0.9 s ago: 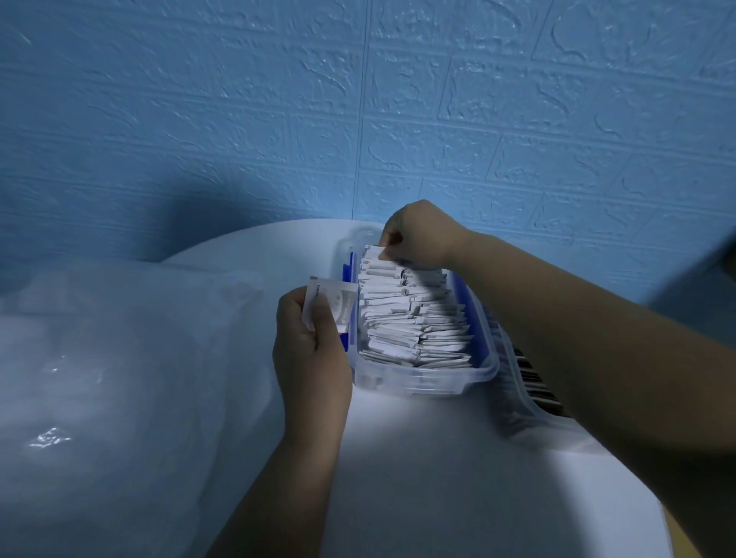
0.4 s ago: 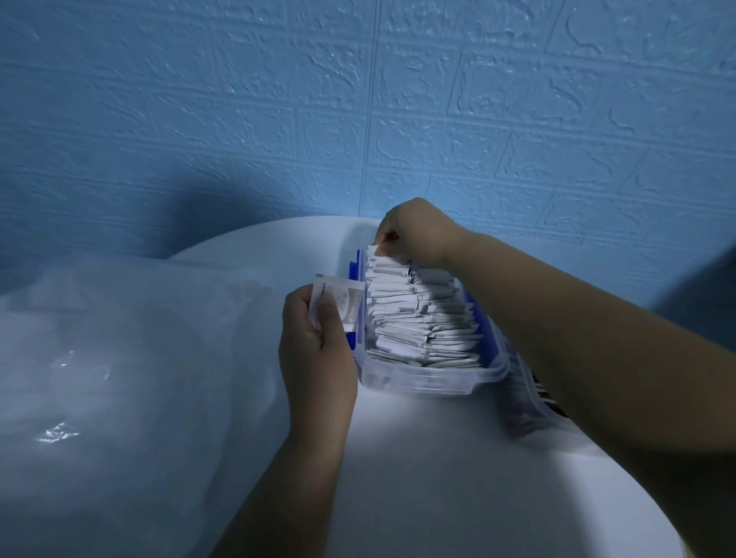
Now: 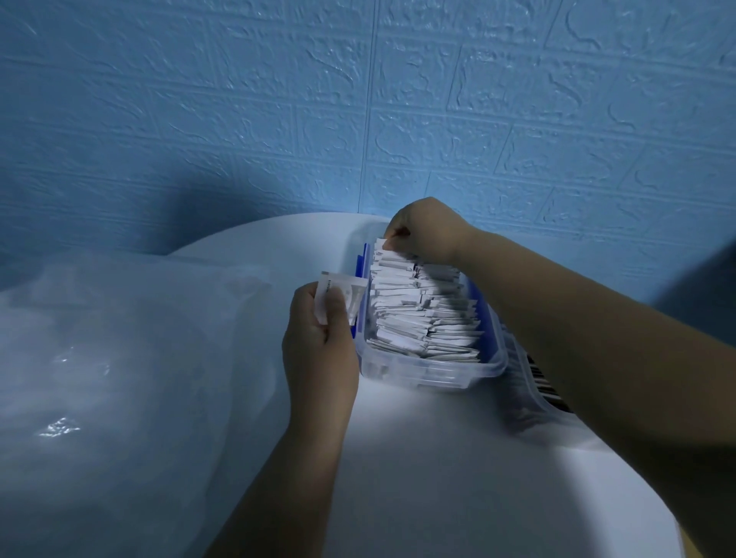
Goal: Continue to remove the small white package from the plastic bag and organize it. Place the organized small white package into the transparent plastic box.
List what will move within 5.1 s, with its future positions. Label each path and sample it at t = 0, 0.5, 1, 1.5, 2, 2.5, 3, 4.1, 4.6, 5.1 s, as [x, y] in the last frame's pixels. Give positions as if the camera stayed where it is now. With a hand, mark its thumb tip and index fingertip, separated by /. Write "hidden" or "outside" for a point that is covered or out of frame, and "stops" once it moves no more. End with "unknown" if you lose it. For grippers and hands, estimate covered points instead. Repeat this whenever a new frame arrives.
small white packet: [343, 297] [356, 308] [353, 309] [353, 307] [347, 296] [355, 287] [438, 278] hidden hidden hidden
clear box with blue clips holding white packets: [429, 319] [429, 319] [429, 319] [429, 319] [429, 319] [429, 319] [429, 319] [429, 319] [429, 319] [417, 302]
clear box holding brown packets: [545, 397] [545, 397] [545, 397] [545, 397] [545, 397] [545, 397] [545, 397] [545, 397] [545, 397] [594, 340]
left hand: [332, 283]/[338, 285] [364, 302]/[372, 303] [362, 303]/[371, 303] [362, 302]/[365, 304] [339, 294]/[344, 287] [346, 286]/[357, 286] [391, 304]/[381, 288] [367, 316]/[365, 285] [433, 331]/[418, 312] [445, 381]/[437, 364]
right hand: [388, 237]/[390, 240] [391, 242]/[395, 250] [397, 241]/[398, 240] [399, 245]/[398, 239] [392, 242]/[401, 252] [388, 235]/[381, 237] [445, 280]/[448, 272] [453, 309]/[448, 310] [489, 337]/[483, 308] [546, 383]/[538, 383]

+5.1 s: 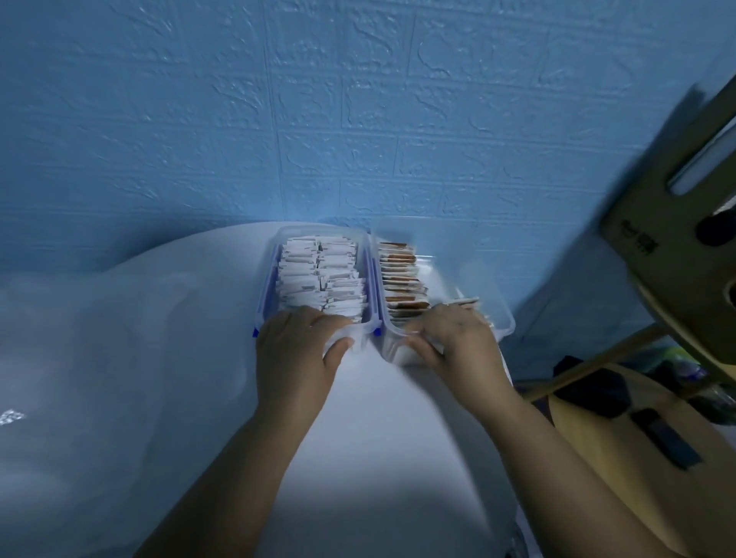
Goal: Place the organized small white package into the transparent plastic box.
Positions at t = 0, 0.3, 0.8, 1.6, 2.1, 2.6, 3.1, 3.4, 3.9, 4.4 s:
clear box with blue clips holding white packets: [320, 285] [306, 269] [305, 281] stops
clear box holding brown packets: [437, 293] [415, 275] [416, 287] stops
translucent plastic bag: [71, 397] [71, 397] [71, 397] [260, 508] [275, 461] [308, 429] [308, 454] [309, 461] [334, 473] [370, 433]
left hand: [343, 344]/[336, 331] [331, 317]/[325, 309] [157, 473]/[122, 438] outside outside [277, 532]/[263, 443] outside/[245, 467] [281, 551]/[243, 516] [281, 530]/[276, 465] [337, 471]/[335, 459]
right hand: [409, 331]/[410, 333] [391, 315]/[391, 309] [328, 449]/[327, 421] outside outside/[337, 525] outside/[294, 483] [297, 554]/[333, 456] [304, 539]/[338, 478] [318, 489]/[318, 470] outside/[353, 484]

